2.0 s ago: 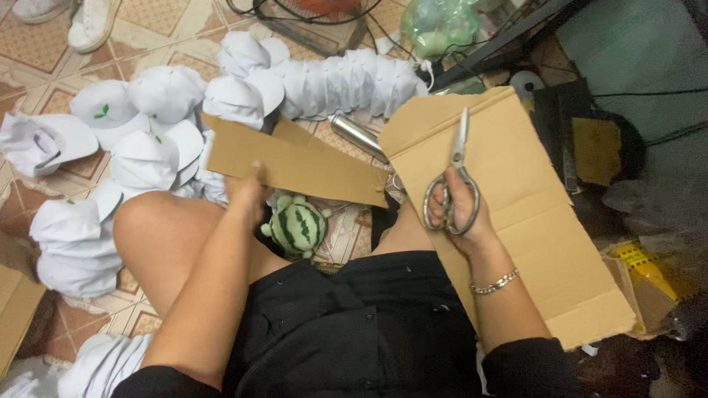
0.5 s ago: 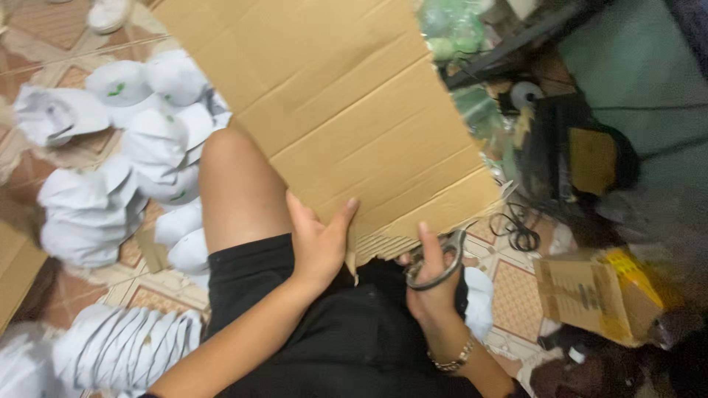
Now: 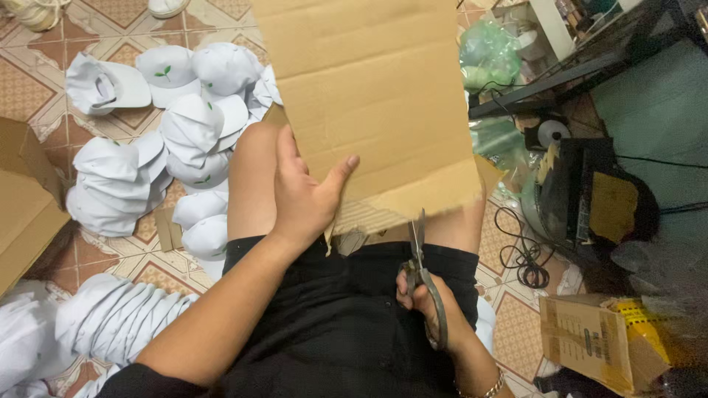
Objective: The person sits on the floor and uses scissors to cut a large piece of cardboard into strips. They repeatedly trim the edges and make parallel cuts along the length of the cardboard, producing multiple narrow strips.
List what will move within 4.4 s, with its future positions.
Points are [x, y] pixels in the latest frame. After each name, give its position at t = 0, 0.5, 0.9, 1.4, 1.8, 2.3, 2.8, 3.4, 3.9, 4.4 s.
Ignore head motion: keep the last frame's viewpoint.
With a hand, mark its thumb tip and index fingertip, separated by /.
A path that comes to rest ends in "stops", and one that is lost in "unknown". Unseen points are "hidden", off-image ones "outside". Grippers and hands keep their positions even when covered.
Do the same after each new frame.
large cardboard piece with torn corner: [365, 99] [379, 110] [378, 111] [403, 123] [396, 126] [416, 137] [414, 147] [424, 167] [426, 177] [414, 180]
left hand: [354, 157]/[319, 119] [357, 174]/[327, 132] [353, 173]/[332, 135] [370, 194]/[352, 154] [368, 200]/[350, 162] [379, 219]/[366, 175] [370, 192]/[367, 178] [380, 216]/[381, 202] [381, 230]/[382, 218] [373, 204]/[369, 196]
right hand: [425, 289]/[402, 295] [408, 281]/[405, 310] [406, 283]/[402, 314] [410, 280]/[406, 312] [414, 281]/[407, 318] [433, 276]/[410, 313] [405, 281]/[403, 319] [434, 270]/[403, 266] [426, 263]/[394, 277] [415, 260]/[402, 289]

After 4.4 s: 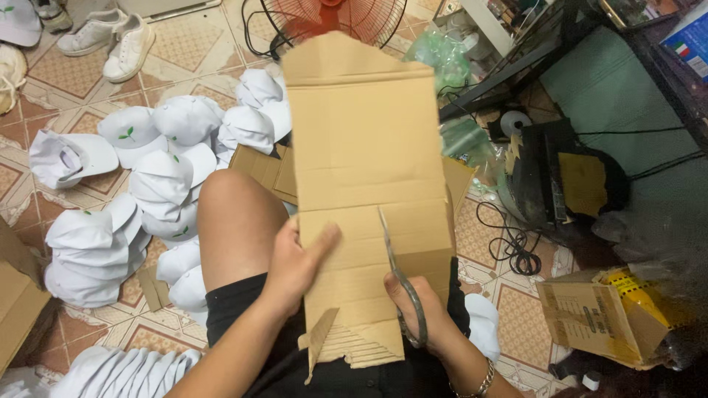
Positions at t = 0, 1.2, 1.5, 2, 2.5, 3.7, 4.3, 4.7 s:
metal scissors: [395, 269] [400, 241] [412, 213] [407, 204] [404, 199] [402, 177] [410, 155] [391, 138]
large cardboard piece with torn corner: [367, 199] [370, 210] [379, 215] [375, 218] [370, 215] [373, 224] [384, 230] [380, 243]
left hand: [335, 229]/[333, 221] [336, 195]/[340, 193] [356, 193]/[362, 195] [356, 203]/[362, 200] [351, 174]/[354, 174] [359, 186]/[354, 175] [363, 156]/[358, 147] [360, 169]/[359, 163]
right hand: [391, 274]/[387, 305] [395, 244]/[384, 270] [413, 218]/[386, 242] [406, 206]/[383, 229] [403, 200]/[378, 217] [395, 185]/[386, 209] [398, 162]/[403, 192] [387, 136]/[373, 151]

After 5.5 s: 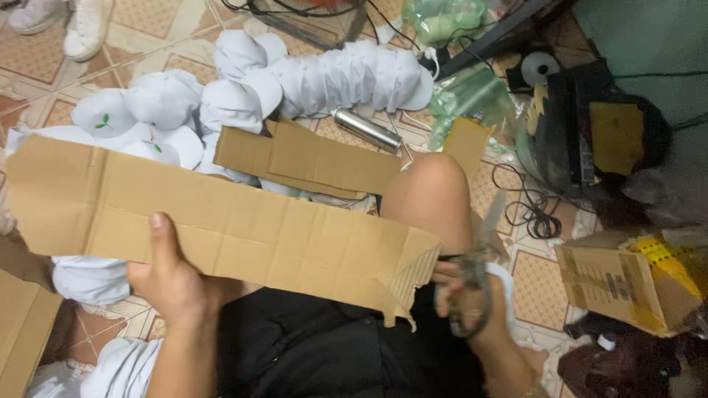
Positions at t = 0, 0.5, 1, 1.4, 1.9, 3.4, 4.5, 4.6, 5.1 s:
metal scissors: [478, 263] [523, 241] [529, 254] [551, 242] [573, 229] [386, 277] [374, 258] [371, 259] [364, 257]
large cardboard piece with torn corner: [227, 227] [297, 201] [317, 253] [353, 234] [389, 232] [425, 197] [451, 193] [450, 193] [444, 186]
left hand: [156, 216]/[154, 200] [224, 218]/[246, 209] [123, 296]/[184, 234] [181, 242]/[180, 229] [246, 253]/[248, 244] [349, 223]/[355, 230] [360, 251]/[359, 262] [357, 252]/[357, 262] [351, 264]/[351, 268]
right hand: [450, 275]/[439, 279] [483, 233]/[491, 225] [488, 230]/[483, 219] [492, 211]/[488, 209] [523, 216]/[524, 215] [391, 279]/[387, 319] [384, 253]/[375, 296] [375, 259]/[376, 298] [367, 266]/[368, 296]

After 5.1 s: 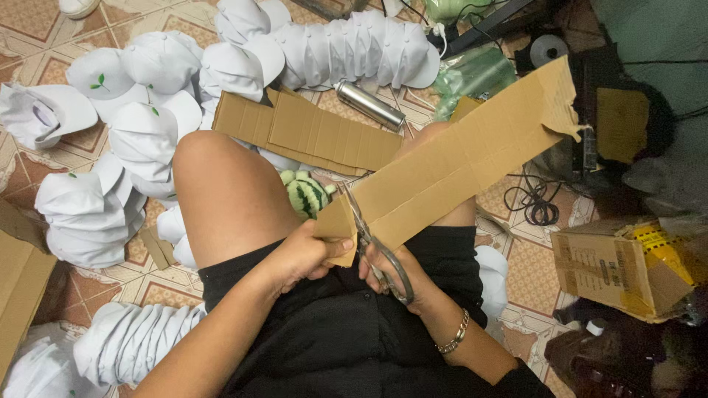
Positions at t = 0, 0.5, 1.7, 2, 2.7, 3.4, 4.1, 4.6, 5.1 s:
metal scissors: [365, 234] [368, 245] [428, 314] [443, 285] [399, 252] [398, 249] [402, 245] [382, 266] [381, 245]
large cardboard piece with torn corner: [454, 168] [461, 162] [445, 180] [300, 103] [194, 203] [200, 213] [208, 221] [182, 191] [199, 212]
small cardboard end scrap: [334, 230] [300, 199] [391, 147] hidden hidden hidden hidden hidden hidden
left hand: [352, 241]/[351, 245] [289, 203]/[281, 215] [432, 204]/[428, 189] [359, 156]/[357, 143] [318, 203]/[309, 187] [326, 209]/[312, 191] [329, 220]/[319, 203] [303, 180]/[299, 173] [330, 203]/[325, 193]
right hand: [368, 244]/[367, 274] [381, 245]/[373, 259] [440, 352]/[443, 334] [436, 323]/[441, 314] [406, 270]/[380, 279] [397, 265]/[386, 286] [397, 260]/[394, 290] [387, 287]/[375, 297] [378, 265]/[373, 289]

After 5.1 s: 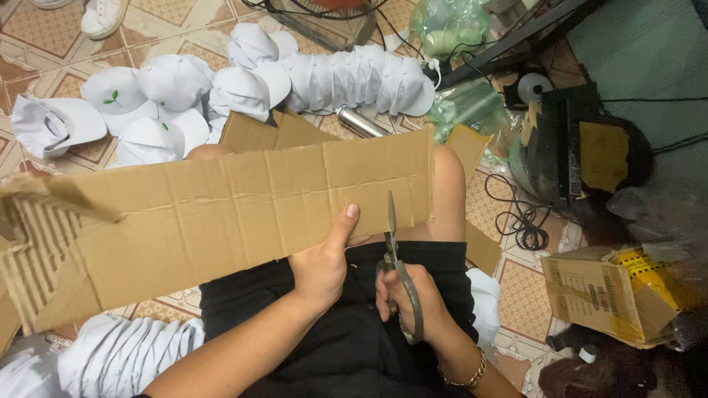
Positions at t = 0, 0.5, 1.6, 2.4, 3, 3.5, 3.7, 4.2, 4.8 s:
metal scissors: [394, 254] [397, 252] [394, 254] [394, 249] [380, 266] [380, 258] [390, 251] [398, 249] [382, 259]
large cardboard piece with torn corner: [227, 216] [236, 224] [261, 217] [262, 226] [265, 202] [276, 210] [290, 220] [312, 209] [309, 205]
left hand: [349, 212]/[343, 203] [355, 222]/[352, 218] [336, 220]/[336, 210] [338, 229]/[341, 218] [331, 203]/[334, 201] [344, 216]/[352, 215] [357, 228]/[364, 229] [321, 229]/[335, 226] [328, 220]/[342, 222]
right hand: [392, 272]/[385, 297] [394, 265]/[386, 294] [400, 270]/[385, 293] [386, 261]/[389, 297] [380, 287]/[371, 298] [369, 272]/[376, 301] [388, 263]/[376, 291] [381, 257]/[390, 289] [387, 277]/[369, 289]

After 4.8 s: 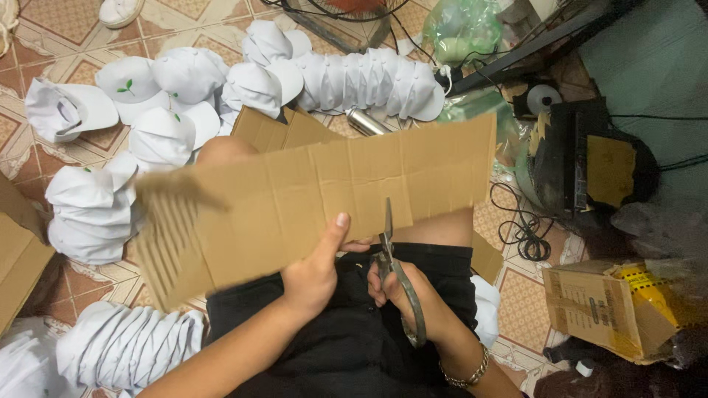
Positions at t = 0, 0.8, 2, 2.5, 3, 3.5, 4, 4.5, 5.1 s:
metal scissors: [389, 258] [392, 252] [379, 262] [391, 253] [389, 248] [372, 265] [375, 261] [381, 253] [389, 250]
large cardboard piece with torn corner: [321, 199] [325, 209] [328, 199] [355, 210] [354, 204] [325, 187] [353, 194] [374, 187] [382, 199]
left hand: [339, 216]/[352, 218] [344, 229]/[356, 233] [331, 222]/[345, 224] [345, 236]/[359, 241] [344, 224]/[353, 227] [334, 206]/[352, 226] [352, 217]/[358, 241] [336, 202]/[349, 222] [341, 226]/[348, 239]
right hand: [395, 275]/[374, 287] [383, 265]/[379, 298] [375, 277]/[374, 306] [401, 272]/[379, 295] [378, 257]/[378, 291] [375, 284]/[360, 297] [381, 277]/[363, 301] [378, 260]/[376, 297] [386, 255]/[383, 295]

